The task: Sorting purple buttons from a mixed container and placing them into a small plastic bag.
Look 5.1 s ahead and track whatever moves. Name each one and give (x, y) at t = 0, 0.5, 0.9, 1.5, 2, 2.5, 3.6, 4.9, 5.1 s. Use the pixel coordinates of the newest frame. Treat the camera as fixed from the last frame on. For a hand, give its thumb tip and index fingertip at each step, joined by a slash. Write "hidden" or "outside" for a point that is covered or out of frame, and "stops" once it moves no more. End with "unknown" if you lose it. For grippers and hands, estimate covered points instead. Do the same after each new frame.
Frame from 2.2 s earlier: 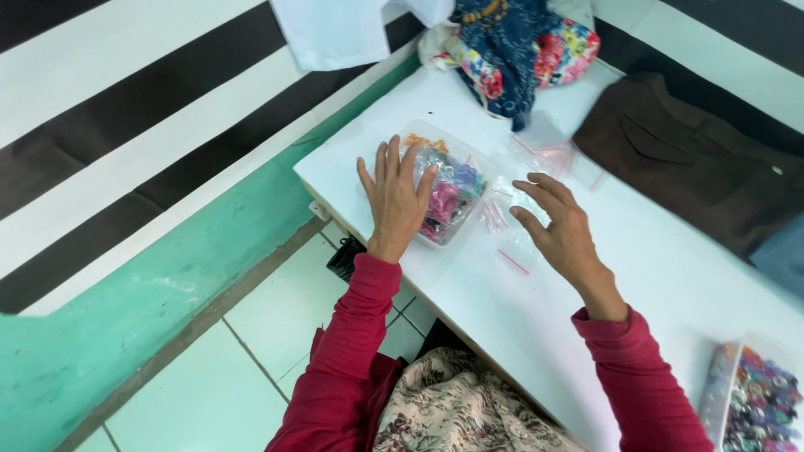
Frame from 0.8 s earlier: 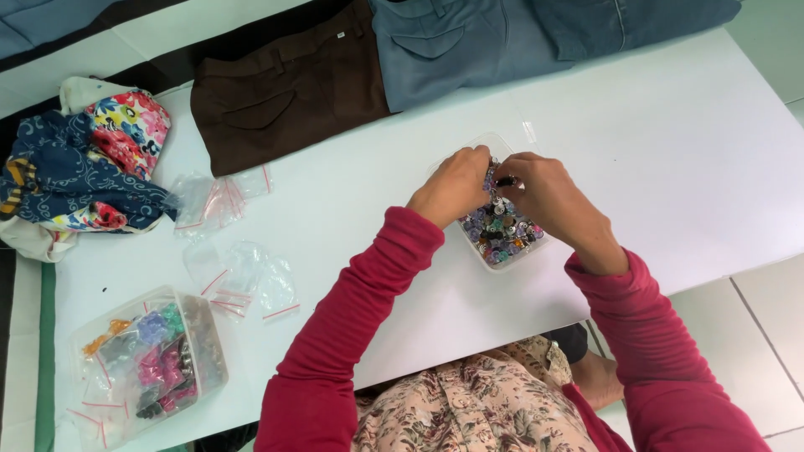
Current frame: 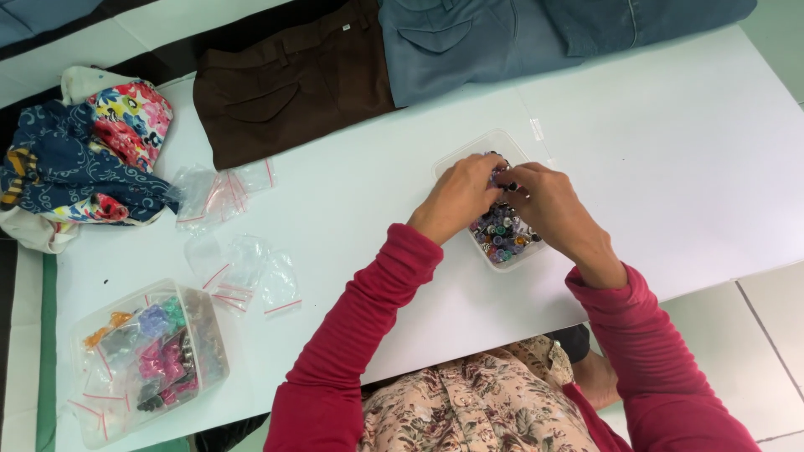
dark bronze button: hidden hidden hidden hidden (440, 216) (368, 231) stops
dark bronze button: hidden hidden hidden hidden (451, 217) (381, 247) stops
left hand: (492, 188)/(495, 171) (452, 226)/(451, 213) (453, 211)/(455, 204) (498, 197)/(497, 198) (432, 221)/(427, 217) (388, 216)/(387, 212) (482, 195)/(480, 192) (374, 226)/(376, 224) (426, 217)/(426, 211)
right hand: (508, 197)/(498, 179) (499, 210)/(488, 193) (512, 226)/(506, 214) (519, 205)/(520, 202) (461, 223)/(455, 211) (427, 215)/(424, 209) (499, 219)/(497, 211) (394, 222)/(398, 215) (471, 206)/(471, 200)

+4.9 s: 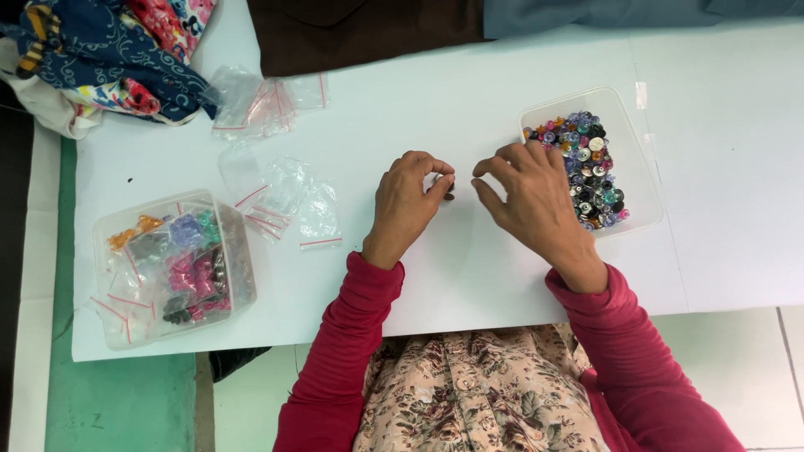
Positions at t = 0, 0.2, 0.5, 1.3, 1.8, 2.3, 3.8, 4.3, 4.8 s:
dark bronze button: hidden hidden hidden (490, 191) (458, 201) (428, 210) stops
dark bronze button: hidden hidden hidden (516, 188) (475, 205) (438, 220) stops
left hand: (448, 178)/(449, 176) (511, 180)/(512, 173) (554, 203)/(562, 216) (489, 196)/(488, 189) (482, 196)/(482, 183) (554, 201)/(558, 207) (543, 190)/(550, 193) (551, 194)/(586, 153) (453, 202)/(470, 156)
right hand: (474, 178)/(480, 171) (564, 179)/(566, 172) (602, 213)/(604, 202) (526, 192)/(526, 183) (520, 187)/(520, 176) (580, 222)/(584, 201) (609, 180)/(582, 172) (586, 203)/(585, 193) (496, 184)/(498, 178)

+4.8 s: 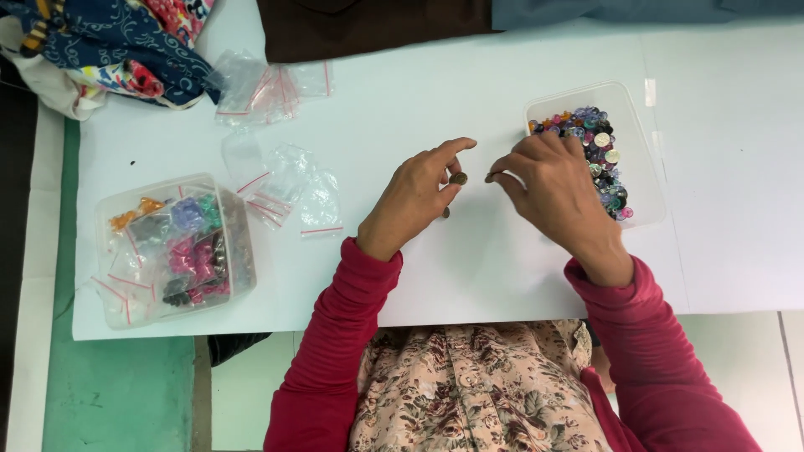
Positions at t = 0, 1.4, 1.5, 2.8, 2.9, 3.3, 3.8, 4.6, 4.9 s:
small clear zip bag with red seal: (320, 208) (320, 208) (320, 208) (320, 208) (320, 208) (320, 208) (310, 221) (374, 239) (395, 240)
dark bronze button: (459, 178) (422, 180) stops
dark bronze button: hidden hidden hidden (506, 182) (468, 184) (413, 200) stops
dark bronze button: hidden hidden hidden (529, 183) (489, 188) (464, 188) (433, 189) stops
left hand: (455, 195)/(473, 148) (555, 171)/(563, 174) (556, 178)/(563, 187) (505, 186)/(512, 173) (467, 189)/(474, 176) (399, 190)/(403, 176) (288, 246)/(291, 238) (361, 251)/(358, 246) (392, 252)/(387, 250)
right hand: (500, 178)/(501, 172) (610, 195)/(608, 194) (617, 176)/(620, 175) (536, 186)/(540, 180) (498, 189)/(501, 183) (442, 186)/(442, 182) (329, 241)/(323, 227) (382, 239)/(373, 230) (401, 246)/(391, 235)

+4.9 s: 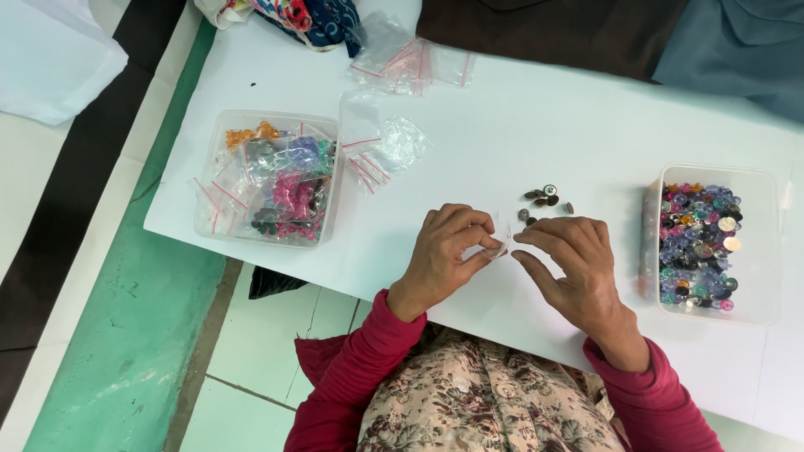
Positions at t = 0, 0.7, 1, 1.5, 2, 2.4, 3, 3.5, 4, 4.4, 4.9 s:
small clear zip bag with red seal: (499, 241) (505, 251) (508, 256) (514, 253) (512, 257) (506, 252) (518, 251) (518, 257) (511, 275) (505, 269) (492, 259)
left hand: (498, 251)/(496, 248) (504, 256)/(499, 259) (503, 259)/(504, 260) (506, 256)/(506, 259) (507, 260)/(496, 267) (504, 259)/(498, 263) (508, 260)/(510, 251) (511, 257)/(501, 265) (525, 301)/(533, 249) (521, 287)/(524, 245) (508, 275)/(509, 230)
right hand: (517, 249)/(518, 235) (526, 254)/(525, 252) (522, 254)/(517, 253) (528, 252)/(527, 252) (525, 260)/(524, 263) (520, 257)/(528, 251) (529, 260)/(532, 266) (508, 280)/(525, 267) (509, 290)/(511, 287) (561, 252)/(556, 244) (540, 238)/(535, 228)

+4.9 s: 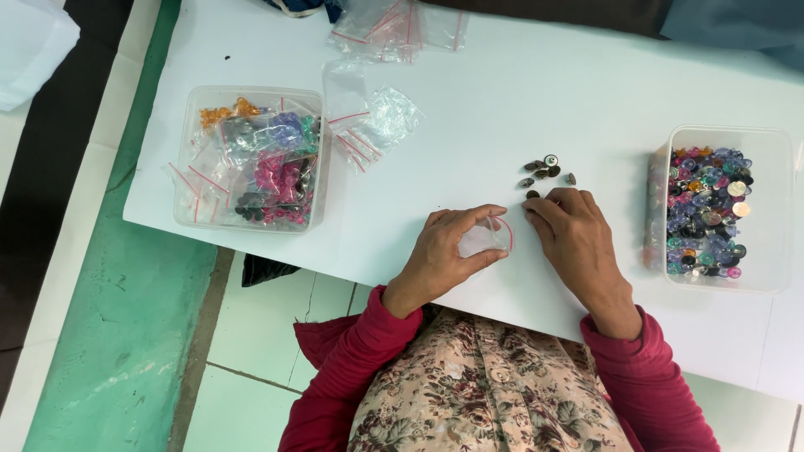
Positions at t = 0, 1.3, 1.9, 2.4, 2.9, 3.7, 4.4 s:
small clear zip bag with red seal: (486, 239) (483, 220) (500, 222) (507, 219) (495, 212) (512, 220) (488, 209)
left hand: (503, 255)/(503, 208) (504, 239)/(497, 187) (519, 239)/(514, 192) (522, 238)/(518, 190) (516, 229)/(508, 177) (530, 237)/(523, 187) (511, 224)/(500, 170)
right hand: (535, 214)/(530, 204) (538, 201)/(534, 192) (581, 183)/(573, 169) (566, 188)/(560, 183) (568, 179)/(561, 165) (548, 214)/(541, 196) (535, 174)/(532, 169)

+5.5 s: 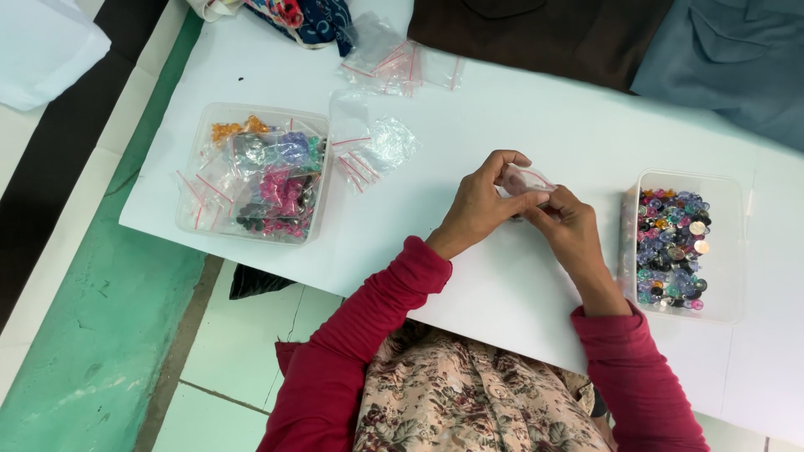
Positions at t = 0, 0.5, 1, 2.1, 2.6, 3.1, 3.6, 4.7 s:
small clear zip bag with red seal: (524, 186) (536, 186) (525, 196) (546, 179) (541, 192) (534, 198) (532, 192) (535, 201)
left hand: (544, 198)/(528, 164) (515, 204)/(516, 163) (519, 212)/(507, 199) (525, 205)/(523, 195) (524, 203)/(516, 198) (533, 220)/(522, 209) (534, 198)/(531, 181) (527, 188)/(521, 197)
right hand: (524, 210)/(526, 200) (548, 187)/(545, 190) (528, 195)/(529, 194) (540, 183)/(544, 196) (537, 193)/(539, 194) (536, 198)/(540, 204) (550, 192)/(544, 204) (526, 213)/(528, 212)

